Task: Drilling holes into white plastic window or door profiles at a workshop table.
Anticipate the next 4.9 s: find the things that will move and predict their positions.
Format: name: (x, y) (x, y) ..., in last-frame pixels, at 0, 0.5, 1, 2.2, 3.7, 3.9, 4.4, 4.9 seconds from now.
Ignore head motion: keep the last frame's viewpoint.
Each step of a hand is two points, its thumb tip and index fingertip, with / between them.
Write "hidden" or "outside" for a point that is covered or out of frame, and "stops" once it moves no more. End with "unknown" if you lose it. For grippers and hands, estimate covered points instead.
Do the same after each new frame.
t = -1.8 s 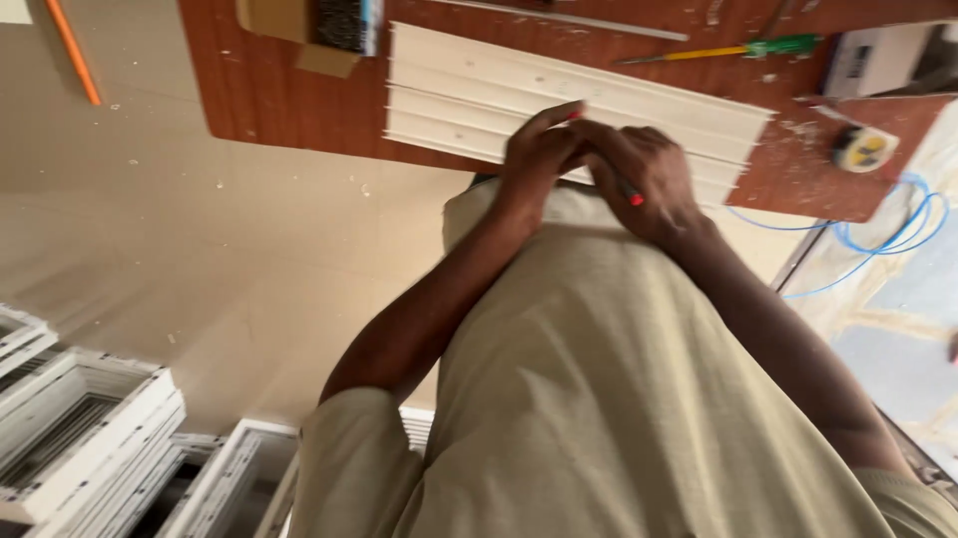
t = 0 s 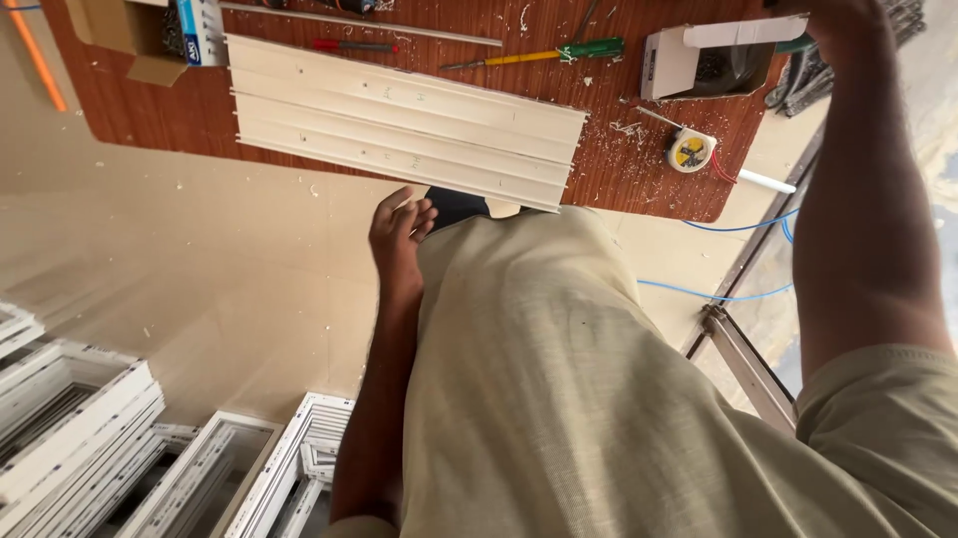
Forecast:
teal electric drill: hidden (857, 188) (672, 358) (353, 223) (418, 253) (417, 244) (384, 263) (366, 274)
white plastic profile: (401, 151) (401, 151) (347, 167) (324, 162) stops
left hand: (408, 204)/(407, 192) (428, 189)/(429, 175) (447, 172)/(451, 152) unknown

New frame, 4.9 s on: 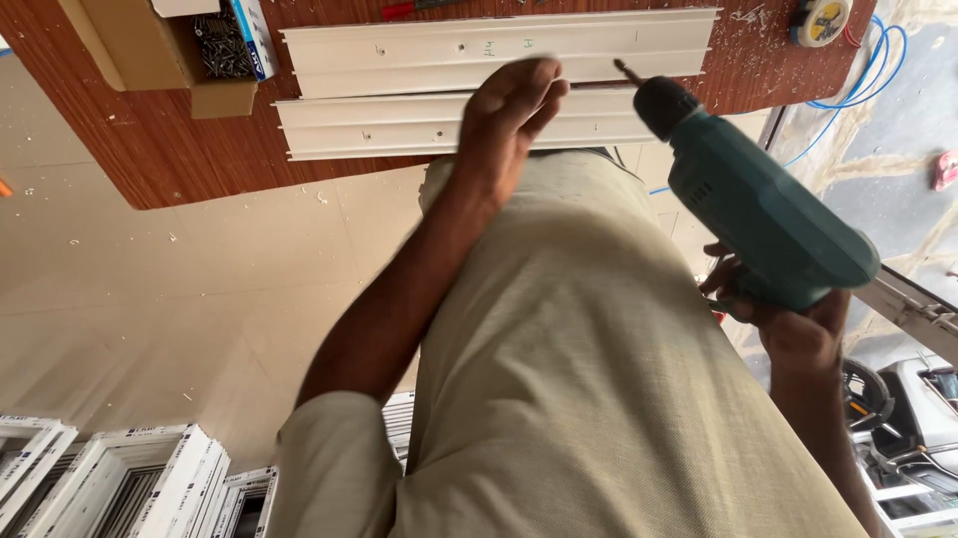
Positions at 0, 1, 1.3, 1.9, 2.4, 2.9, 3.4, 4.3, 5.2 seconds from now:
teal electric drill: (760, 206) (709, 211) (683, 206) (678, 209) (673, 200) (646, 169) (636, 162) (614, 130) (614, 129)
small metal screw: hidden (581, 83) (603, 126) (607, 126) (606, 127) (594, 116) stops
left hand: (542, 78)/(551, 69) (568, 73)/(559, 46) (588, 127)/(578, 105) (599, 113)/(595, 121) (600, 113)/(592, 118) (720, 243)/(735, 190) (702, 230)/(729, 184) (706, 179)/(713, 118) (694, 160)/(695, 106)
right hand: (774, 312)/(754, 233) (721, 303)/(751, 199) (693, 269)/(730, 204) (681, 264)/(719, 204) (684, 260)/(712, 191) (677, 254)/(699, 211) (679, 246)/(707, 207) (675, 195)/(694, 151) (688, 172)/(694, 132)

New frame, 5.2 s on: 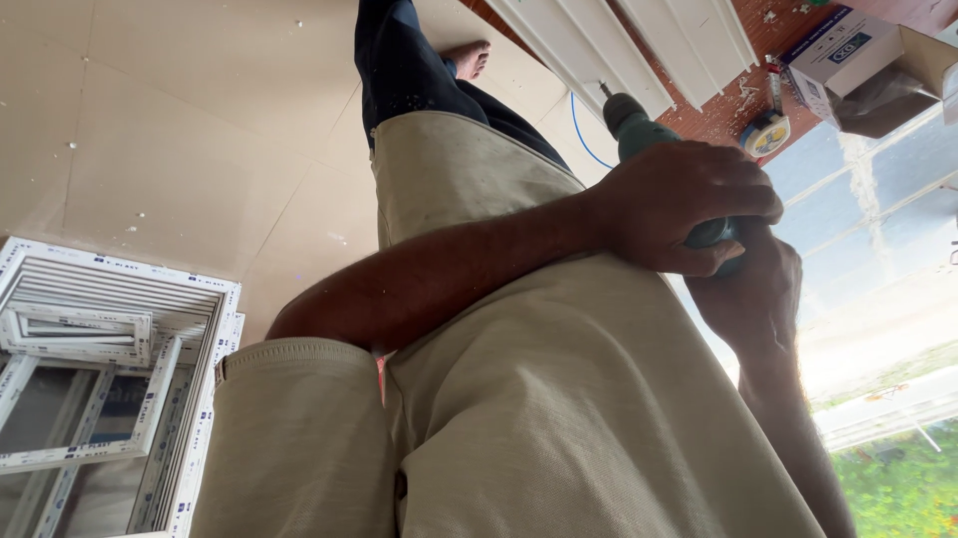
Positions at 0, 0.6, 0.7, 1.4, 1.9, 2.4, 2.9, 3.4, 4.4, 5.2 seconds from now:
left hand: (724, 254)/(767, 213) (726, 247)/(767, 202) (726, 245)/(767, 201) (736, 246)/(771, 198) (734, 246)/(774, 194) (736, 245)/(781, 188) (736, 247)/(781, 187) (738, 246)/(780, 181) stops
right hand: (688, 240)/(716, 206) (691, 232)/(720, 197) (692, 231)/(718, 197) (695, 233)/(726, 199) (702, 231)/(732, 213) (711, 228)/(739, 209) (714, 224)/(738, 201) (726, 220)/(753, 214) (730, 221)/(747, 208) (740, 221)/(753, 213)

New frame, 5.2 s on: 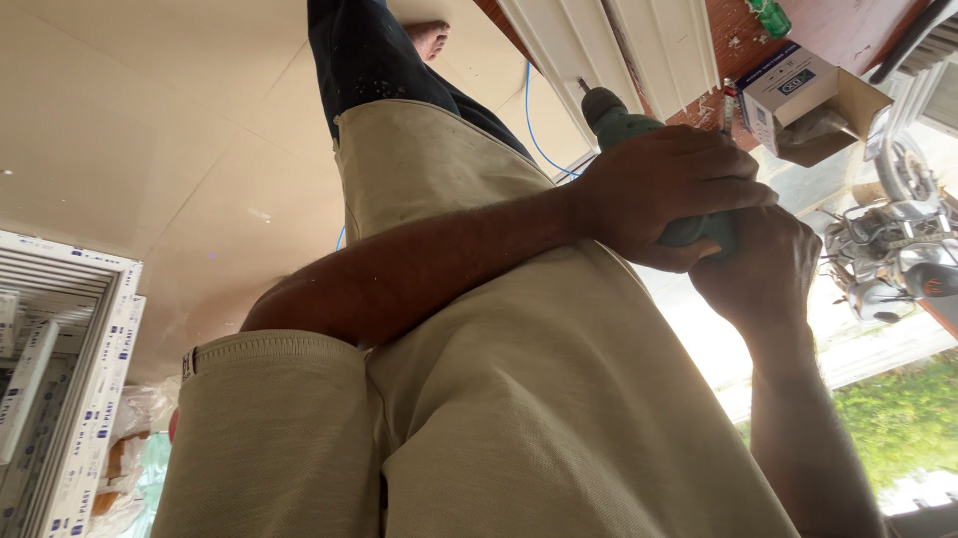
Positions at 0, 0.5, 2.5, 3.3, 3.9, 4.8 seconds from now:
teal electric drill: (633, 143) (686, 201) (718, 282) (705, 242) (691, 210) (704, 207)
small metal screw: hidden hidden hidden (621, 13) (645, 36) (640, 35)
left hand: (709, 251)/(766, 197) (672, 233)/(744, 152) outside (656, 2)/outside (668, 18)/(656, 12) (673, 35)/(655, 20)
right hand: (709, 229)/(721, 222) (709, 216)/(727, 203) (670, 326)/(706, 309) (671, 298)/(738, 263) (657, 266)/(722, 237) (673, 264)/(739, 229)

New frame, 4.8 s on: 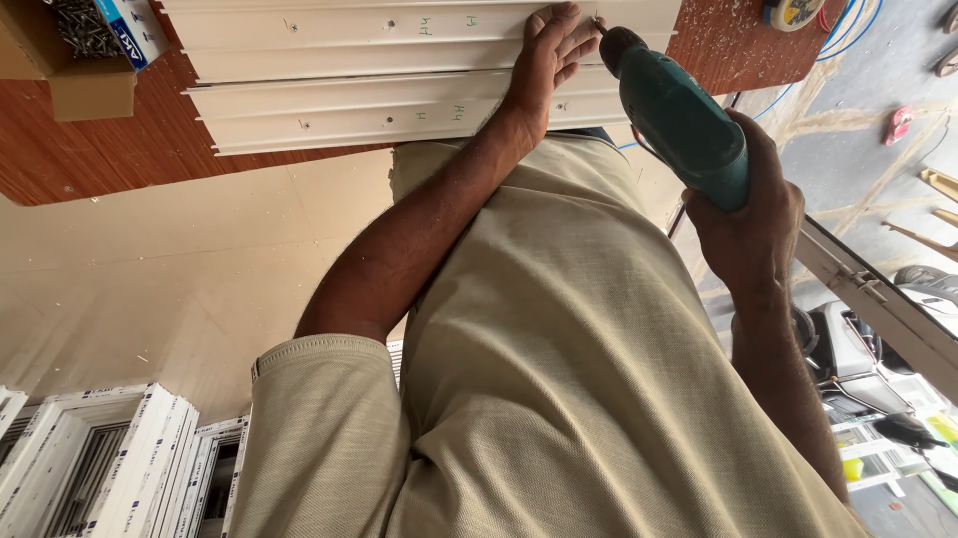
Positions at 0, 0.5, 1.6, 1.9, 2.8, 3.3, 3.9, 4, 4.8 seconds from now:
teal electric drill: (678, 120) (679, 114) (678, 99) (639, 66) (629, 63) stops
left hand: (569, 14)/(576, 7) (570, 18)/(576, 10) (624, 32)/(595, 5) (723, 159)/(769, 98) (722, 147)/(760, 76) (722, 149)/(754, 71) (722, 151)/(751, 68) stops
right hand: (694, 189)/(731, 114) (700, 174)/(730, 110) (721, 161)/(728, 75) (688, 169)/(712, 123) (701, 151)/(720, 127) (704, 140)/(734, 119) (694, 128)/(737, 121) (697, 131)/(737, 122) (704, 119)/(738, 114)

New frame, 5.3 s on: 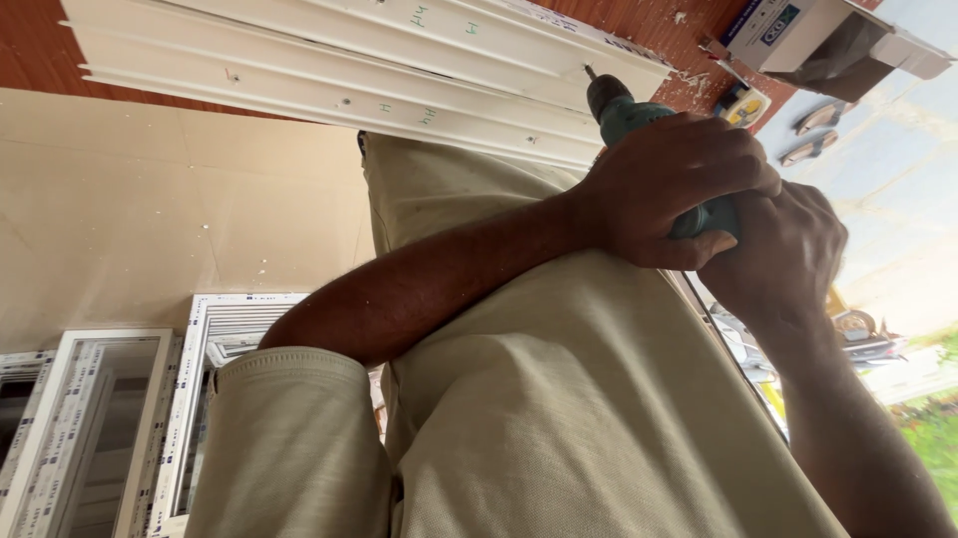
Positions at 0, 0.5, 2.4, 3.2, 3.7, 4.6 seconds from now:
teal electric drill: (641, 131) (643, 129) (689, 183) (719, 239) (683, 264) (636, 264)
right hand: (710, 211)/(725, 207) (700, 208)/(724, 210) (696, 235)/(730, 184) (675, 298)/(725, 269) (660, 325)/(693, 292) (632, 323)/(683, 273)

